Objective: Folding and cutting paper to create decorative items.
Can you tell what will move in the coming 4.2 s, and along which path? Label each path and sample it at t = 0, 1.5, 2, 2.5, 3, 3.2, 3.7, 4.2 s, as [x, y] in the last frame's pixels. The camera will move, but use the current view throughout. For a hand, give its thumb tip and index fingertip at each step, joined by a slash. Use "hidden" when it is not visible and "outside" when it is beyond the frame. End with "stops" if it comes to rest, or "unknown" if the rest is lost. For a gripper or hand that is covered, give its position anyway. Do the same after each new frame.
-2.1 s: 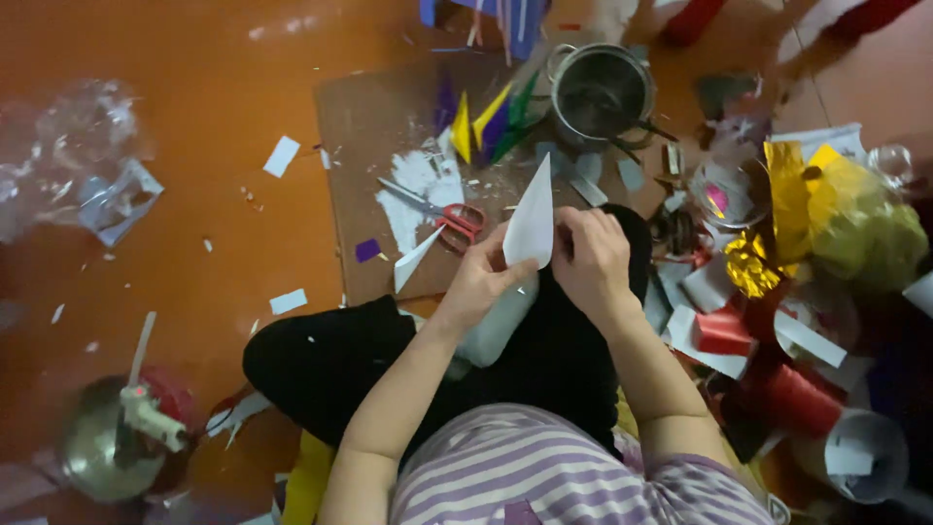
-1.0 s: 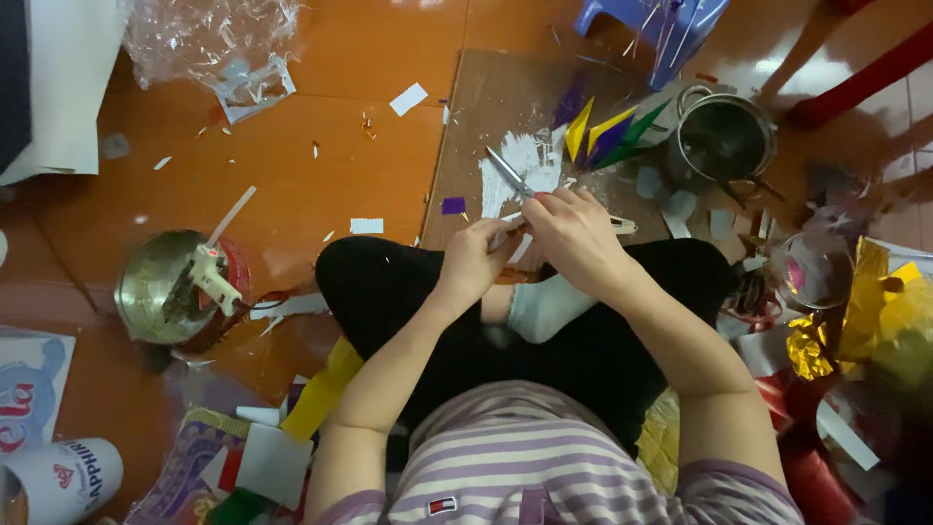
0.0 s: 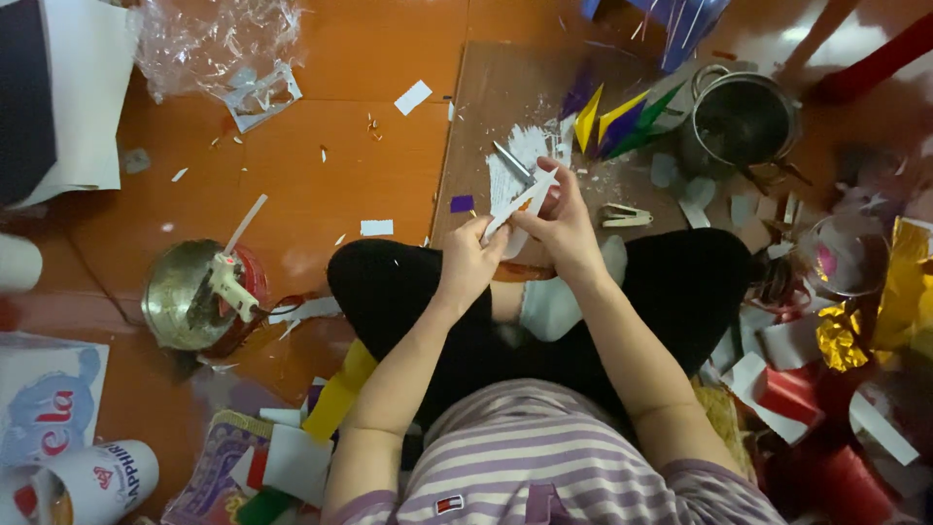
white folded paper cone: [520, 204] [497, 219] [510, 211] [512, 205] hidden hidden hidden hidden
purple folded paper cone: [620, 130] [620, 130] [620, 130] [632, 112] [538, 158] [536, 196] [529, 199] [540, 176]
thin dark glue stick: [752, 178] [752, 178] [752, 178] [752, 178] [752, 178] [752, 178] [752, 178] [754, 157]
left hand: [507, 227]/[507, 230] [495, 208]/[487, 199] [497, 225]/[503, 216] [496, 191]/[493, 186] [527, 182]/[530, 186] [530, 199]/[534, 196] [509, 199]/[514, 199] [527, 184]/[530, 186]
right hand: [516, 214]/[541, 158] [518, 222]/[510, 201] [522, 206]/[525, 198] [607, 141]/[608, 140] [529, 217]/[520, 187] [543, 197]/[542, 169] [661, 177]/[656, 163] [743, 178]/[741, 153]

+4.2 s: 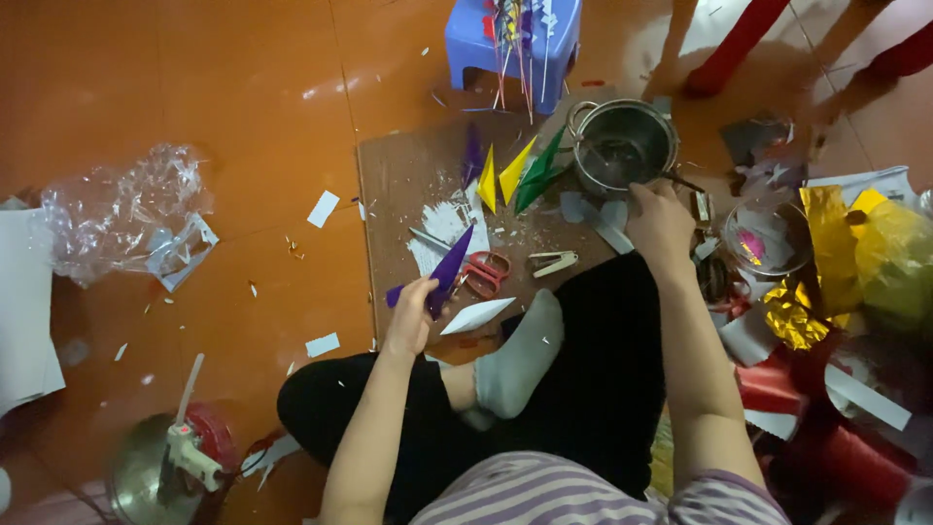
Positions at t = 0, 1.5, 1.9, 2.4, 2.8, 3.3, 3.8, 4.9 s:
purple folded paper cone: [449, 270] [409, 294] [405, 322] [385, 327] [395, 344] [395, 354] [413, 336] [411, 302]
thin dark glue stick: [641, 190] [644, 210] stops
left hand: [440, 280]/[444, 279] [410, 307]/[416, 289] [392, 326]/[394, 295] [380, 343]/[383, 325] [385, 357]/[387, 338] [396, 353]/[392, 348] [402, 353]/[402, 351] [409, 307]/[398, 286]
right hand: [638, 214]/[629, 188] [527, 247]/[524, 238] [428, 321]/[432, 307] [416, 325]/[417, 320] [404, 358]/[395, 342] [404, 343]/[397, 327] [407, 346]/[412, 286] [472, 193]/[471, 180]

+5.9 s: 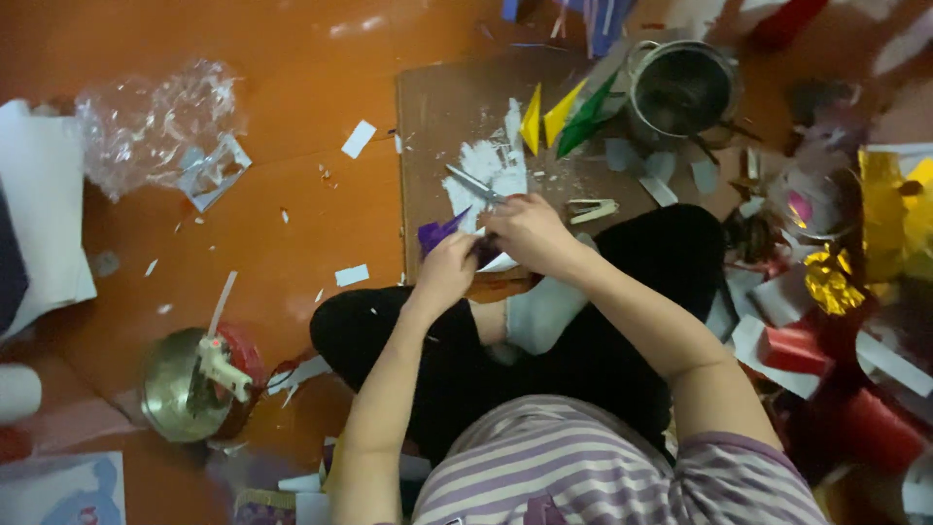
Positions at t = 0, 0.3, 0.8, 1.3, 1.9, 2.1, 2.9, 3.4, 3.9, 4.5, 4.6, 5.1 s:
purple folded paper cone: [484, 245] [473, 241] [472, 210] [484, 203] [495, 207] [500, 213] [525, 216] [510, 216] [513, 210] [514, 212] [512, 215] [553, 223]
thin dark glue stick: [706, 149] [706, 149] [693, 135] [672, 137] [589, 227] [574, 232] [699, 141] [699, 151] stops
small gold foil piece: hidden hidden hidden hidden hidden hidden hidden hidden hidden [837, 184] [837, 183] [604, 238]
left hand: [475, 255]/[486, 236] [458, 250]/[461, 243] [476, 232]/[479, 222] [493, 225]/[490, 210] [506, 230]/[493, 208] [507, 238]/[495, 215] [522, 240]/[521, 226] [507, 239]/[506, 230] [513, 234]/[511, 225] [518, 233]/[516, 223] [516, 235]/[515, 225] [563, 254]/[554, 221]
right hand: [493, 239]/[493, 232] [591, 184]/[593, 180] [693, 152]/[685, 144] [679, 143]/[667, 137] [626, 236]/[620, 226] [612, 240]/[609, 233] [710, 146]/[707, 141] [803, 191]/[817, 195] [811, 198]/[811, 196] [827, 197]/[834, 186] [822, 194]/[827, 187] [622, 220]/[623, 220]

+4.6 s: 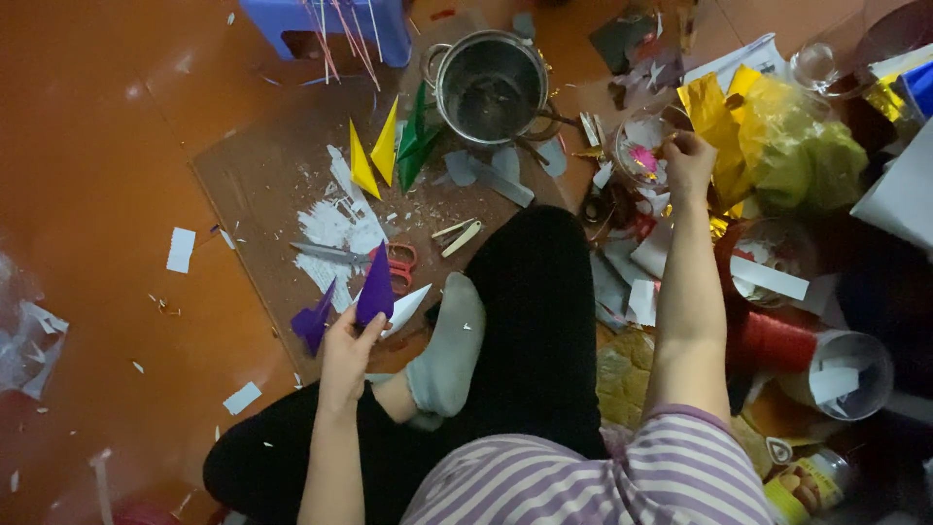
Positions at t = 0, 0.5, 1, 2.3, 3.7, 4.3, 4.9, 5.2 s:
purple folded paper cone: [375, 292] [411, 302] [346, 371] [314, 396] [367, 326] stops
yellow folded paper cone: [362, 163] [362, 163] [362, 163] [362, 163] [362, 163] [359, 152] [327, 300] [352, 322]
small gold foil piece: [675, 120] [475, 277] hidden hidden [367, 322] stops
left hand: [386, 314]/[381, 302] [424, 349]/[402, 316] [351, 450]/[330, 430] [300, 448]/[305, 443] [292, 346]/[288, 339] [292, 331]/[297, 322] [315, 324]/[317, 315] [340, 339]/[339, 329]
right hand: [663, 142]/[665, 133] [480, 266]/[480, 265] [353, 378]/[358, 377] [304, 421]/[313, 394] [356, 258]/[342, 250] [364, 181]/[349, 166] [339, 354]/[299, 334] [348, 324]/[322, 304]

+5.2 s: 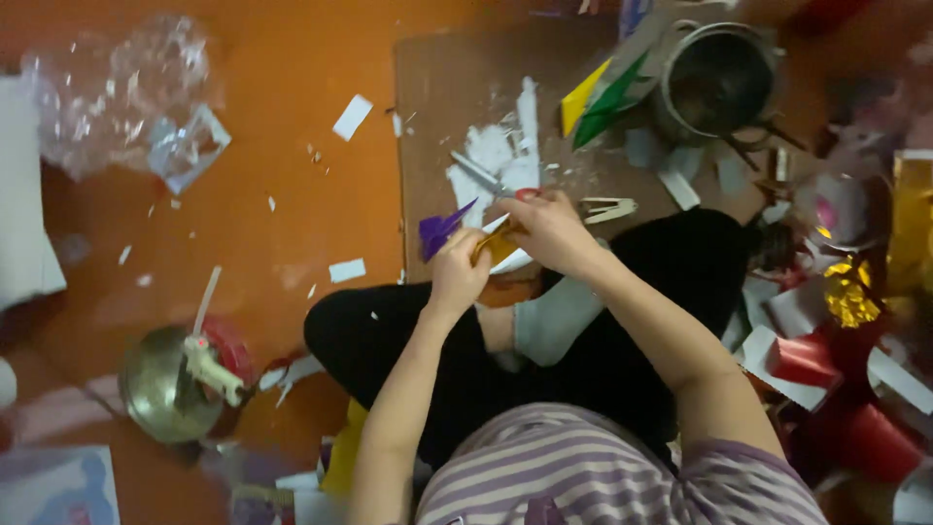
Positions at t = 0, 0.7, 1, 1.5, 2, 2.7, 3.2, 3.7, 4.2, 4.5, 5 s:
yellow folded paper cone: [494, 239] [491, 206] [496, 196] [498, 201] [482, 216] [488, 225] [483, 251] [464, 259] [486, 259] stops
thin dark glue stick: [744, 153] [720, 132] [701, 147] [567, 257] [712, 164] [753, 156] stops
left hand: [484, 248]/[488, 239] [472, 220]/[477, 216] [471, 215]/[474, 210] [468, 227]/[474, 224] [456, 238]/[461, 232] [481, 239]/[488, 239] [480, 272]/[490, 273] [439, 283]/[446, 274] [460, 289]/[464, 280] stops
right hand: [505, 236]/[494, 207] [726, 151]/[718, 127] [714, 160]/[701, 151] [630, 278]/[622, 263] [698, 193]/[697, 178] [504, 230]/[500, 218] [478, 267]/[479, 261] [504, 270]/[512, 257] [485, 263]/[487, 252] [489, 270]/[492, 268] [489, 260]/[494, 251]

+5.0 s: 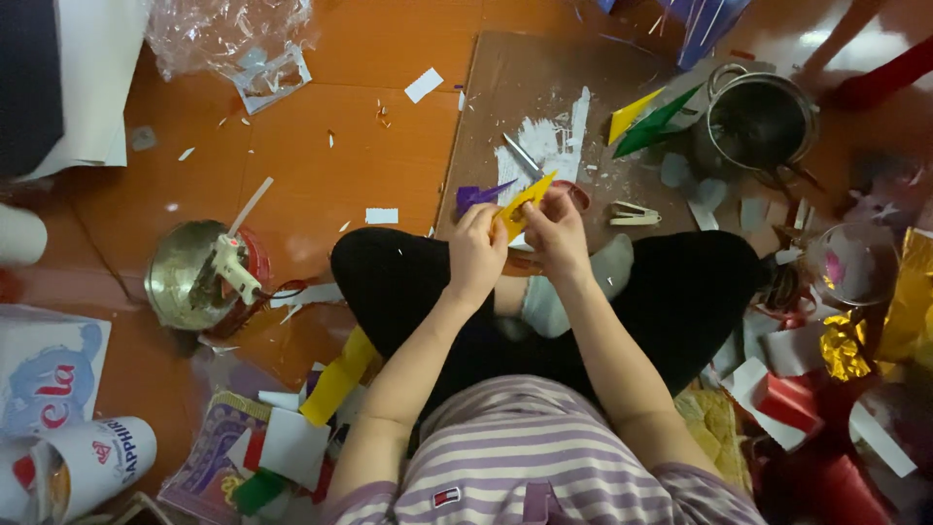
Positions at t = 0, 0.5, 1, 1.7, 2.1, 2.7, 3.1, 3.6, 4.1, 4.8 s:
yellow folded paper cone: [525, 206] [526, 208] [514, 211] [475, 166] [465, 181] [465, 181] [465, 181] hidden hidden hidden
yellow folded paper cone: [631, 114] [631, 114] [631, 114] [643, 103] [538, 129] [528, 212] [509, 190] [525, 140] [511, 145] [463, 125]
thin dark glue stick: [781, 185] [781, 185] [781, 185] [781, 185] [781, 185] [781, 185] [760, 149] [751, 152] [577, 183] [771, 151]
left hand: [498, 216]/[501, 211] [510, 221]/[508, 221] [496, 218]/[498, 214] [481, 167]/[473, 156] [520, 163]/[516, 157] [521, 221]/[525, 209] [486, 200]/[486, 202] [515, 163]/[513, 172] [515, 176]/[493, 163] [461, 162]/[469, 160]
right hand: [526, 203]/[531, 198] [519, 207]/[521, 211] [542, 184]/[536, 195] [611, 137]/[612, 136] [523, 191]/[516, 180] [539, 207]/[545, 202] [725, 173]/[735, 165] [746, 179]/[740, 170] [642, 230]/[628, 210] [759, 161]/[778, 163]

